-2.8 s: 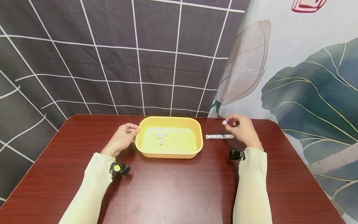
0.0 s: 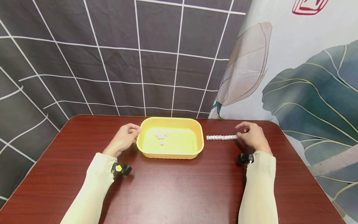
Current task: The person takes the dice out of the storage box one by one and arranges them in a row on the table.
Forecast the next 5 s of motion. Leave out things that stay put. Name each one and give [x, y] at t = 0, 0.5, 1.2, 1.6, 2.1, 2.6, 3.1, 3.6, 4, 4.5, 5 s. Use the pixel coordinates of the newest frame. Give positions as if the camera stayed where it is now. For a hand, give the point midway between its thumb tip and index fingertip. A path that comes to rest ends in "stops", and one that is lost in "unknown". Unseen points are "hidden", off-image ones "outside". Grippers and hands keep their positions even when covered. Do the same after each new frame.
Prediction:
small white die: [166, 134] [166, 134] [166, 134] [166, 134] [166, 134] [166, 134] [166, 134] [167, 134] [170, 139] [170, 140] [173, 137]
right hand: [240, 131] [231, 125] [213, 121] [204, 122] [192, 125] [178, 130] [172, 134] [170, 138] [172, 141] [172, 142] [175, 139]

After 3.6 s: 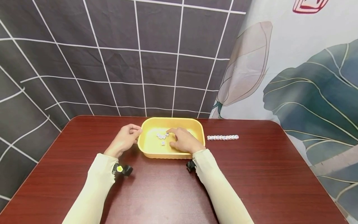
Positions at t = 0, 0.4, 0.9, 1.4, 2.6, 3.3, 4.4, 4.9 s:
small white die: [167, 134] [170, 140] [171, 141] [174, 137] [190, 126] [201, 123] [225, 123] [234, 125]
right hand: [171, 138] [172, 141] [173, 142] [176, 139] [193, 128] [204, 125] [229, 125] [238, 127]

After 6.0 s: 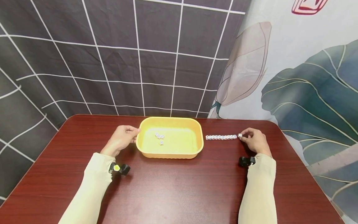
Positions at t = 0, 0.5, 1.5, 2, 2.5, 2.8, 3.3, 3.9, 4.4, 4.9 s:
right hand: [244, 137] [242, 137] [236, 126] [226, 122] [215, 120] [207, 120] [196, 123] [181, 128] [172, 135] [167, 141]

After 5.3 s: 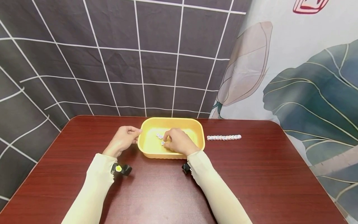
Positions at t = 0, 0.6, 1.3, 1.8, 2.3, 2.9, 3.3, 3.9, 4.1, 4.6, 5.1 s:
small white die: [163, 143] [166, 140] [176, 134] [183, 131] [190, 128] [199, 125] [205, 125] [216, 124] [218, 123] [226, 124] [233, 126]
right hand: [166, 145] [168, 142] [179, 136] [186, 133] [194, 130] [202, 128] [209, 127] [219, 126] [223, 126] [230, 126] [238, 128]

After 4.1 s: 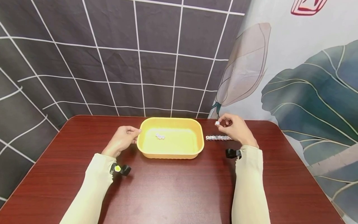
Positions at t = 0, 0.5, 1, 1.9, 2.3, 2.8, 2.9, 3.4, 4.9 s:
small white die: [217, 123] [225, 124] [232, 126] [243, 133] [242, 136] stops
right hand: [222, 126] [229, 126] [236, 128] [247, 134] [247, 137] [246, 138] [245, 137] [246, 136] [223, 122]

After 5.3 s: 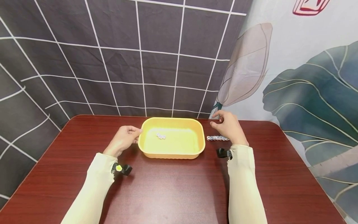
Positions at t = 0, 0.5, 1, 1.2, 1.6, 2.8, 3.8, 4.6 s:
right hand: [214, 121] [204, 121] [192, 124] [187, 125] [181, 128] [169, 137] [167, 141] [170, 139]

